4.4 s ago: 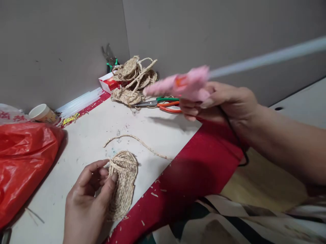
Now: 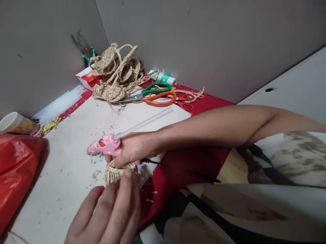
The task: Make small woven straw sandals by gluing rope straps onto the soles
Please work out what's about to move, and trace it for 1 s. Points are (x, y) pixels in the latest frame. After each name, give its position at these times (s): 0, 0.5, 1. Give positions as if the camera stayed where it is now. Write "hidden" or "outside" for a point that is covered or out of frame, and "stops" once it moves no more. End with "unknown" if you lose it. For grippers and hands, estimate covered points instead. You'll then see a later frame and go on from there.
small woven straw sandal: (121, 180) (119, 190) (118, 191)

